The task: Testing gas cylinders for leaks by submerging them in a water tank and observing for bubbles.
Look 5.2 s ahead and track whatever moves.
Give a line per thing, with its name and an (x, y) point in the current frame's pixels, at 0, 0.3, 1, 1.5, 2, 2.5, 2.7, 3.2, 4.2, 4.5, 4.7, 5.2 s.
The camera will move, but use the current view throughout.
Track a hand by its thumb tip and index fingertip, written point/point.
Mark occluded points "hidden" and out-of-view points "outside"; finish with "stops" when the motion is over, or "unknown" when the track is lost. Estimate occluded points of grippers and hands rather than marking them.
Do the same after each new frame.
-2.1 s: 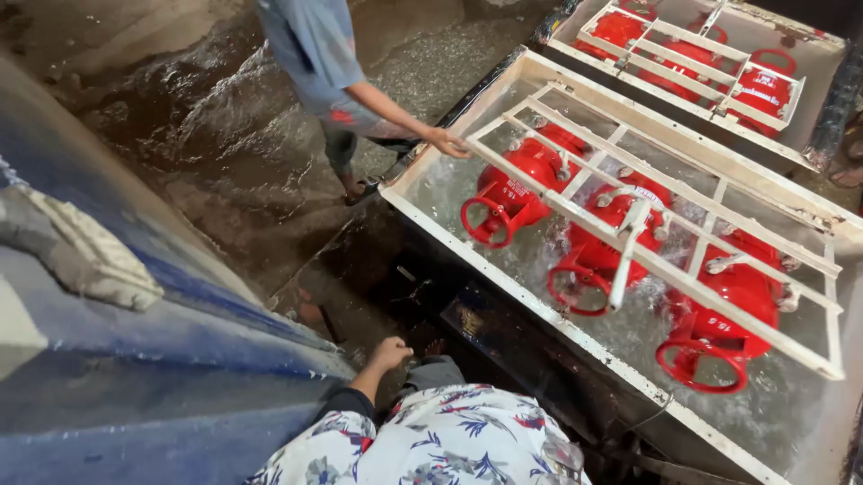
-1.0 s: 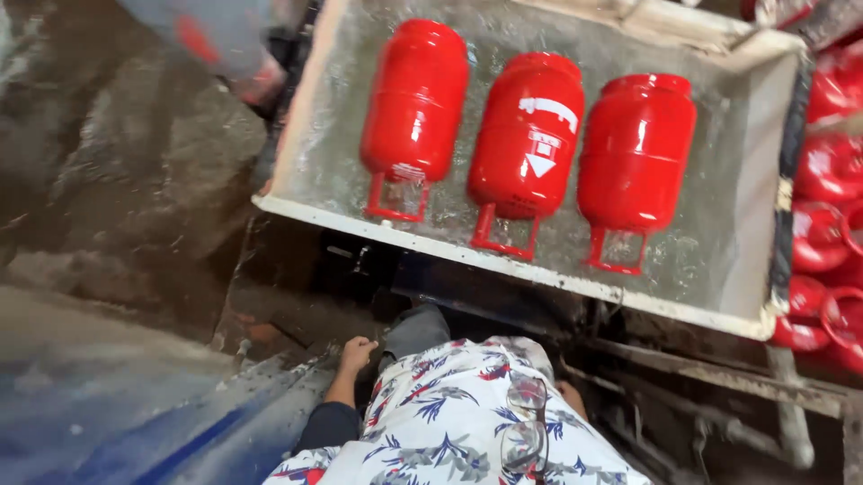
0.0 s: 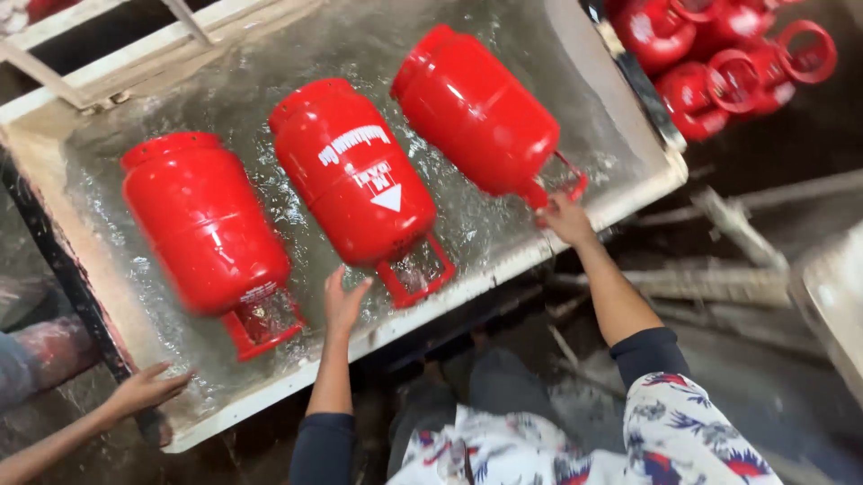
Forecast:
red gas cylinder: (353, 178) (338, 165) (311, 154) (135, 192) (135, 192) (135, 192) (135, 192) (135, 192) (135, 192) (135, 192) (135, 192) hidden
red gas cylinder: (477, 115) (461, 87) (441, 95) (410, 114) (373, 133) (342, 148) (335, 149) (329, 151) (242, 192) stops
red gas cylinder: hidden hidden hidden hidden (378, 38) (378, 38) (378, 38) (378, 38) (401, 88) (374, 111) (364, 111) (377, 113)
left hand: (369, 280)/(341, 264) (394, 208)/(338, 198) (348, 212)/(286, 215) (358, 290)/(331, 298) (373, 307)/(364, 316) (381, 307)/(372, 315) (384, 306)/(373, 315) (388, 304)/(378, 313) (376, 306)/(368, 315) (373, 309)/(363, 318) (375, 310)/(366, 320) (388, 302)/(375, 311)
right hand: (538, 209)/(550, 198) (508, 105)/(531, 75) (457, 177)/(467, 130) (441, 107)/(454, 79) (398, 202)/(382, 157) (371, 222)/(341, 195) (365, 228)/(339, 200) (351, 189)/(361, 135) (532, 92)/(509, 100) (470, 155)/(465, 160) (446, 189)/(444, 190) (412, 248)/(416, 249)

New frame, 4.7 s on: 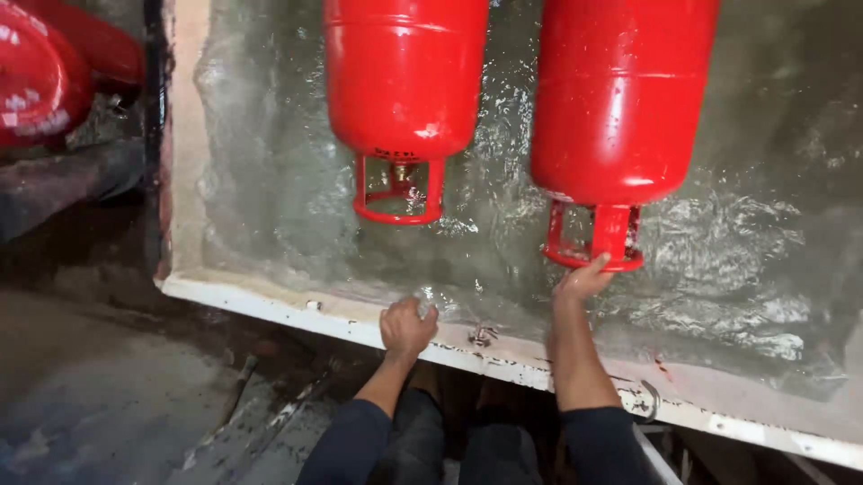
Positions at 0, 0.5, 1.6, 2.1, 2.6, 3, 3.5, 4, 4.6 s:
red gas cylinder: (623, 101) (632, 112) (498, 87) (479, 93) (479, 99) (443, 110) (433, 103) (428, 102) (397, 99)
red gas cylinder: outside outside outside (793, 142) (773, 177) (670, 182) (643, 155) (598, 132) (577, 101)
left hand: (433, 308)/(416, 305) (451, 314)/(431, 305) (413, 227)/(429, 232) (405, 232)/(423, 242) (401, 227)/(423, 229) (400, 230)/(421, 233) (395, 233)/(415, 237) (398, 226)/(411, 232) (376, 229)/(390, 233)
right hand: (609, 254)/(604, 250) (518, 275)/(518, 275) (737, 307)/(735, 303) outside outside (770, 313)/(724, 322) (704, 305)/(665, 296) (652, 291)/(608, 263) (616, 267)/(582, 271)

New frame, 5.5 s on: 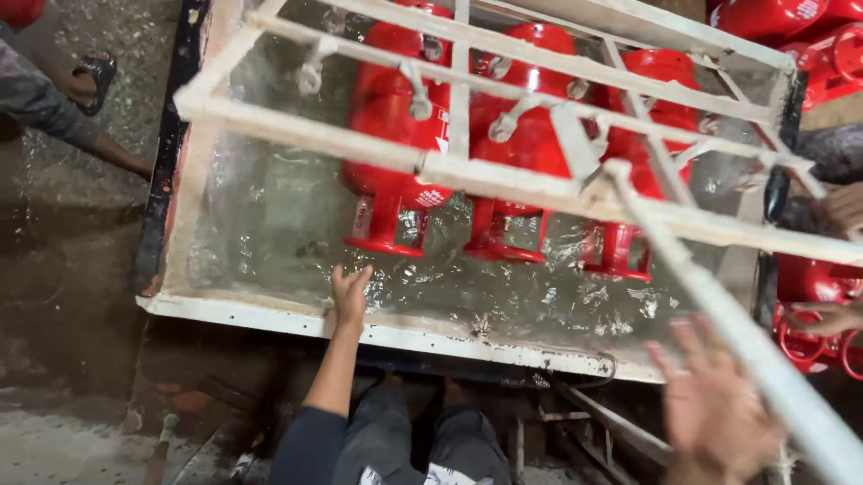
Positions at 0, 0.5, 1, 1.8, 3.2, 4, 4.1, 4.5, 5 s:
red gas cylinder: (402, 121) (402, 121) (402, 121) (402, 121) (402, 121) (402, 121) (402, 121) (402, 121) (382, 132)
red gas cylinder: (523, 128) (523, 128) (523, 128) (523, 128) (544, 121) (524, 126) (513, 123) stops
white metal hold-down grate: (526, 128) (544, 141) (559, 145) (562, 118) (519, 132) stops
left hand: (370, 268)/(339, 266) (395, 303)/(384, 289) (549, 320)/(548, 316) (537, 322)/(536, 317) (473, 284)/(451, 279) (474, 280)/(451, 277) (477, 279)/(453, 275) (351, 272)/(326, 275) (247, 275)/(265, 296)
right hand: (755, 360)/(722, 317) (505, 373)/(530, 338) (496, 359)/(516, 335) (485, 350)/(508, 328) (516, 243)/(521, 228) (484, 253)/(491, 238) (497, 256)/(500, 250) (481, 256)/(482, 248) (336, 252)/(340, 250)

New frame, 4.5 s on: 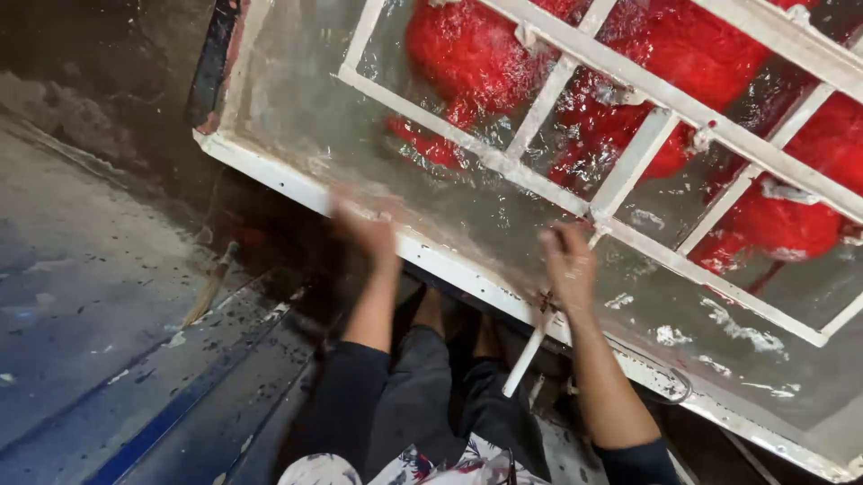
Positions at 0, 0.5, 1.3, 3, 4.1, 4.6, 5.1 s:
red gas cylinder: (483, 51) (490, 35) outside outside stops
red gas cylinder: (806, 182) (806, 182) (806, 182) (806, 182) (806, 182) (806, 182) (732, 206)
hooked metal rod: (678, 388) (678, 388) (678, 388) (678, 388) (600, 362) (702, 364) (846, 367)
left hand: (389, 197)/(362, 191) (287, 161)/(302, 187) (296, 161)/(317, 191) (284, 160)/(288, 190) (414, 227)/(427, 243) (405, 232)/(425, 240) (411, 243)/(421, 256)
right hand: (539, 236)/(545, 225) (392, 162)/(398, 161) (392, 135)/(398, 127) (387, 177)/(406, 158) (585, 365)/(584, 360) unknown

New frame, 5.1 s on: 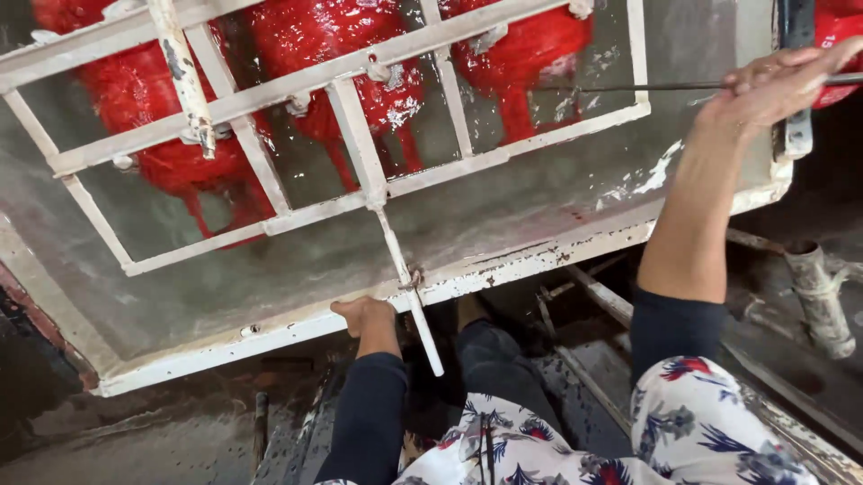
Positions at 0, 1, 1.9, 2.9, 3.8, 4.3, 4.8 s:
red gas cylinder: (340, 70) (340, 70) (340, 70) (351, 99) (343, 88) (339, 66) (339, 66)
red gas cylinder: (519, 43) (512, 15) (498, 22) (508, 5) stops
hooked metal rod: (701, 86) (432, 162) (668, 160) (380, 203) (484, 140) (500, 156) (211, 294)
left hand: (342, 302)/(363, 301) (332, 300)/(368, 308) (324, 309)/(357, 306) (331, 308)/(368, 312) (331, 303)/(369, 307) (329, 301)/(366, 331) (348, 291)/(381, 298)
right hand: outside/(793, 64) (434, 146)/(432, 146) (776, 120)/(726, 148) (428, 176)/(433, 194) (552, 88)/(531, 112) (693, 159)/(683, 164) (355, 220)/(341, 235)

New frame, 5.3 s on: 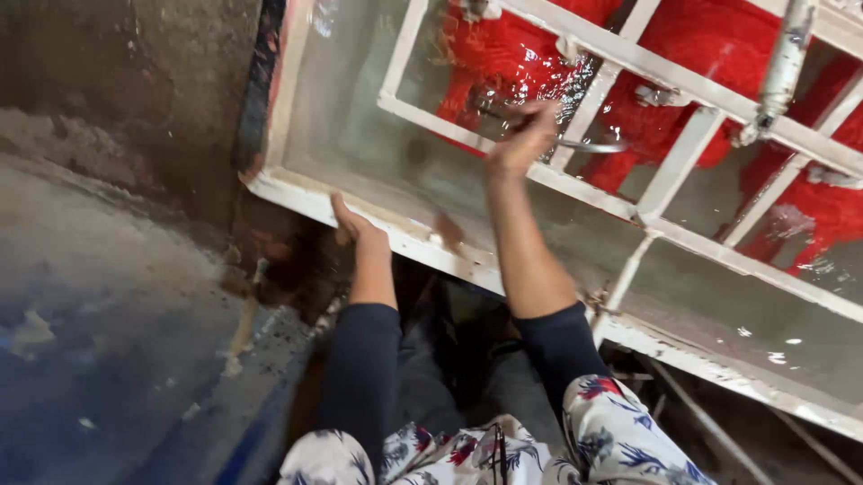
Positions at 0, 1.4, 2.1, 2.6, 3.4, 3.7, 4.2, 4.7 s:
red gas cylinder: (519, 51) (537, 26) (534, 44) (524, 34) (525, 40) (522, 32) (536, 28) (544, 26)
hooked metal rod: (546, 132) (656, 182) (489, 95) (476, 101) (543, 130) (453, 75) (415, 95) (556, 195)
left hand: (338, 190)/(350, 206) (375, 238)/(364, 230) (356, 200)/(379, 221) (344, 205)/(363, 227) (350, 186)/(378, 208) (348, 191)/(371, 210) (271, 34)/(305, 52) (324, 126)/(345, 150)
right hand: (555, 105)/(531, 115) (733, 192)/(682, 191) (484, 106)/(481, 94) (480, 107)/(475, 93) (560, 111)/(533, 119) (447, 71)/(437, 78) (423, 60)/(423, 90) (584, 187)/(564, 188)

